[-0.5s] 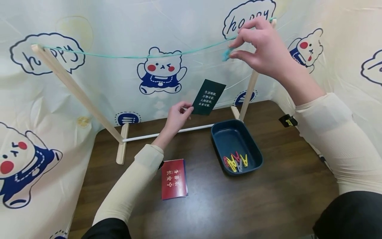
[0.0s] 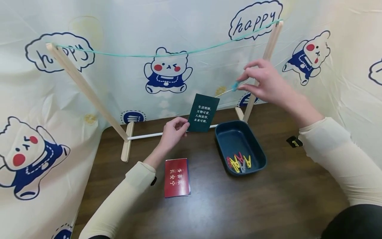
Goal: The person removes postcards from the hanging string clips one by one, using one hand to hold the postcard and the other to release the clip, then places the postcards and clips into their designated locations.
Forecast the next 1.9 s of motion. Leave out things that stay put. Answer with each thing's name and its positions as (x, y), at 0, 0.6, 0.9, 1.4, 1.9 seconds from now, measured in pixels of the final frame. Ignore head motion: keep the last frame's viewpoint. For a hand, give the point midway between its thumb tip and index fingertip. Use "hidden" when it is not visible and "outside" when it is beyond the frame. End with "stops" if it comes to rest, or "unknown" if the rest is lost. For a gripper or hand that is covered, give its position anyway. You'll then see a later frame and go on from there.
dark green postcard: (203, 113) (188, 137) (183, 150) (176, 171) (174, 176)
light blue clothespin: (235, 86) (235, 116) (233, 135) (235, 149) (238, 160)
left hand: (184, 123) (172, 149) (167, 161) (160, 177) (157, 187)
right hand: (234, 86) (231, 117) (228, 134) (229, 149) (232, 159)

